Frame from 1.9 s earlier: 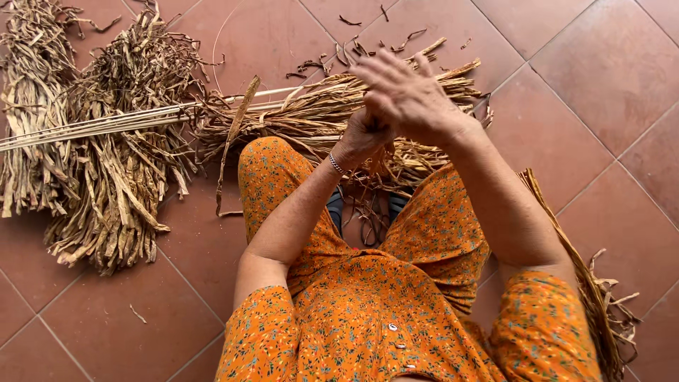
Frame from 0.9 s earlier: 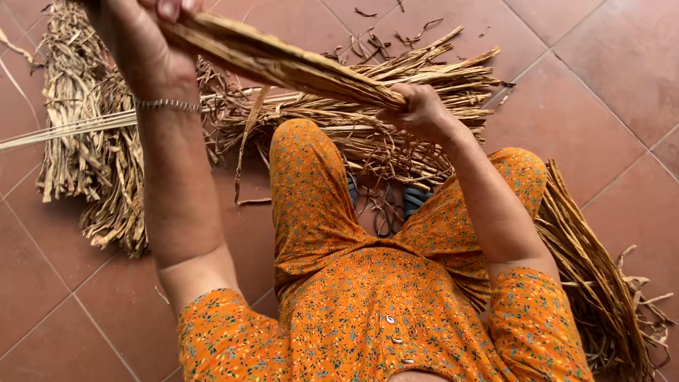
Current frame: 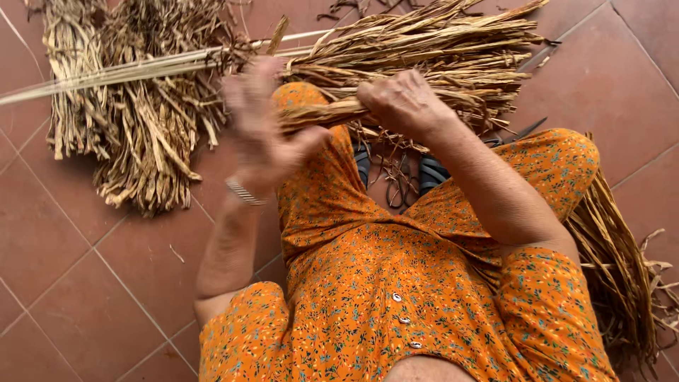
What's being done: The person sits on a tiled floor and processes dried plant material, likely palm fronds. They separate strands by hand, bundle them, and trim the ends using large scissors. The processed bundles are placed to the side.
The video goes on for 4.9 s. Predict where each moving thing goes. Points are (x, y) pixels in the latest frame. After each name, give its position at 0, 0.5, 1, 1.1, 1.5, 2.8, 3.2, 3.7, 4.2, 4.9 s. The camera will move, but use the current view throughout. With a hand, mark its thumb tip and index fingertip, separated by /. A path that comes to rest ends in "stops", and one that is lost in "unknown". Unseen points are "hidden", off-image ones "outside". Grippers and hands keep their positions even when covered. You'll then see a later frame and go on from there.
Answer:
handful of dried stalks: (334, 111) (337, 98) (291, 85) (285, 81) (283, 75) (288, 84) (292, 81) (291, 82) (291, 84) (293, 90)
large black-handled scissors: (509, 138) (509, 138) (509, 138) (502, 145) (503, 144) (366, 125) (364, 117) (363, 126) (361, 125) (381, 104)
left hand: (319, 136)/(267, 77) (352, 105)/(355, 87) (310, 78)/(308, 88) (306, 73)/(302, 86) (297, 70)/(301, 84) (315, 65)/(309, 73) (318, 65)/(315, 74) (320, 67)/(314, 76) (320, 72)/(316, 78) (313, 80)/(314, 88)
right hand: (375, 94)/(382, 102) (428, 47)/(416, 37) (478, 138)/(479, 135) (473, 158)/(480, 159) (465, 159)/(489, 161) (371, 133)/(362, 118) (366, 127)/(356, 115) (367, 135)/(357, 135) (375, 134)/(354, 136) (372, 120)/(367, 107)

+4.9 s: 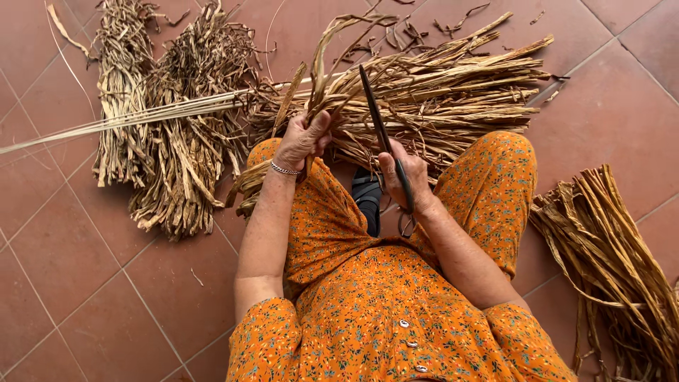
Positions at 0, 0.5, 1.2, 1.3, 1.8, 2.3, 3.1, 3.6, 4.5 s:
handful of dried stalks: (310, 125) (290, 125) (293, 126) (292, 126) (305, 131) (298, 126) stops
large black-handled scissors: (387, 146) (381, 153) (386, 140) (385, 144) (396, 134) (414, 136) (384, 158) (415, 146) (405, 150)
left hand: (329, 116)/(330, 123) (301, 115)/(307, 113) (304, 121)/(312, 125) (304, 119)/(310, 124) (322, 127)/(325, 130) (310, 118)/(313, 129) (316, 122)/(319, 123) (311, 118)/(317, 121) (313, 121)/(318, 116)
right hand: (384, 153)/(380, 140) (395, 158)/(371, 146) (397, 151)/(375, 131) (393, 153)/(375, 134) (406, 144)/(385, 127) (420, 146)/(395, 135) (404, 161)/(366, 158) (425, 159)/(393, 149) (426, 152)/(390, 153)

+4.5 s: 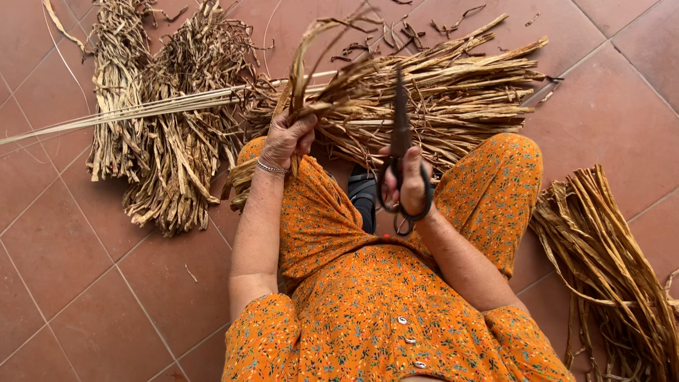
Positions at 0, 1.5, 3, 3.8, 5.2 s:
handful of dried stalks: (294, 122) (268, 127) (297, 146) (292, 153) (300, 149)
large black-handled scissors: (400, 146) (368, 162) (390, 139) (375, 145) (394, 147)
left hand: (309, 118)/(315, 113) (267, 110)/(282, 110) (314, 150)/(320, 138) (297, 152)/(313, 148) (315, 147)/(326, 134)
right hand: (421, 149)/(386, 150) (388, 153)/(354, 164) (397, 160)/(388, 137) (390, 150)/(362, 144) (409, 156)/(385, 147)

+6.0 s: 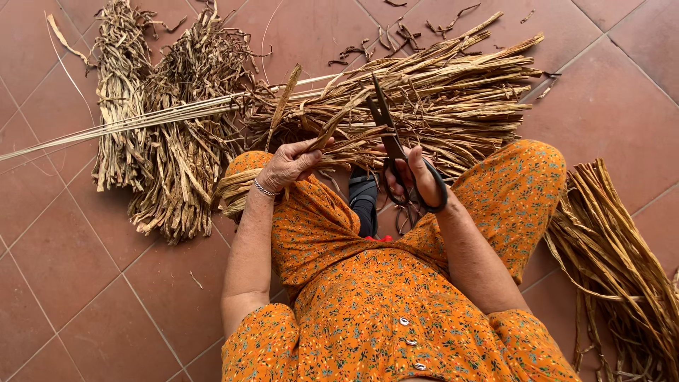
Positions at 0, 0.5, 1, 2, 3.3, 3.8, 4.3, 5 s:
handful of dried stalks: (302, 155) (300, 158) (288, 154) (297, 148) (292, 57) (505, 26) outside outside
large black-handled scissors: (393, 146) (398, 137) (416, 150) (448, 114) (417, 135) stops
left hand: (319, 155)/(329, 142) (318, 157)/(329, 145) (299, 147)/(311, 137) (314, 136)/(325, 138) (332, 34)/(331, 28) (562, 9)/outside (397, 76)/(405, 46) (388, 83)/(394, 69)
right hand: (419, 148)/(381, 147) (405, 146)/(395, 128) (433, 150)/(399, 148) (470, 124)/(431, 113) (381, 119)/(383, 116) (454, 14)/outside outside outside

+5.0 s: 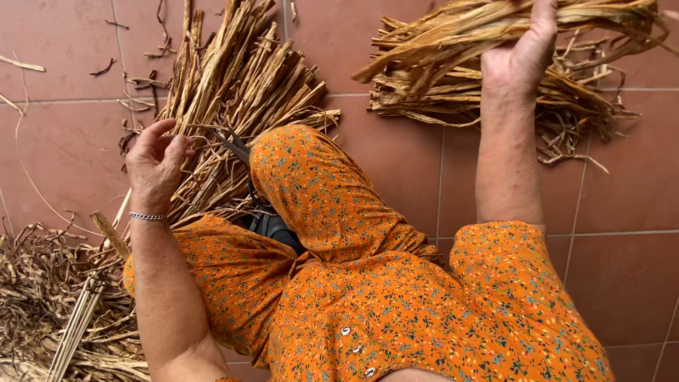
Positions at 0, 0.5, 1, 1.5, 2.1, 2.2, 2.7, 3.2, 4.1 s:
handful of dried stalks: (509, 27) (495, 88) (484, 92) (484, 92) hidden hidden hidden hidden hidden
large black-handled scissors: (242, 153) (242, 153) (242, 153) (242, 153) (242, 153) (242, 153) (251, 158) (277, 108) (336, 49)
large tied sheaf of dried stalks: (221, 108) (221, 108) (221, 108) (221, 108) (221, 108) (221, 108) (221, 108) (211, 147) (182, 153)
left hand: (181, 136)/(173, 119) (180, 164)/(174, 148) (185, 170)/(178, 155) (196, 180)/(190, 170) (251, 206)/(249, 177) (250, 209)/(254, 170) (239, 197)/(247, 159) (227, 179)/(225, 153) (229, 158)/(214, 160)
right hand: outside (525, 50)/(522, 72) (496, 94)/(497, 105) (418, 113)/(422, 109) (348, 144)/(350, 141) (325, 161)/(325, 155) (323, 158)/(322, 148) (375, 114)/(374, 107) (372, 69)/(378, 66)

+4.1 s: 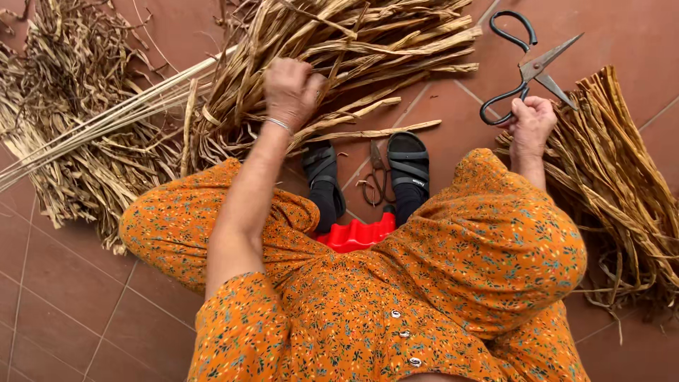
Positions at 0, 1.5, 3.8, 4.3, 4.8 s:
large black-handled scissors: (528, 70) (509, 72) stops
thin bunch of long dried stalks: (361, 122) (365, 123) hidden (514, 87) (545, 66)
left hand: (320, 72)/(306, 63) (384, 129)/(382, 119) (245, 130)/(227, 100) (273, 123)/(239, 97) (269, 126)/(247, 95)
right hand: (515, 95)/(522, 97) (407, 132)/(404, 132) unknown

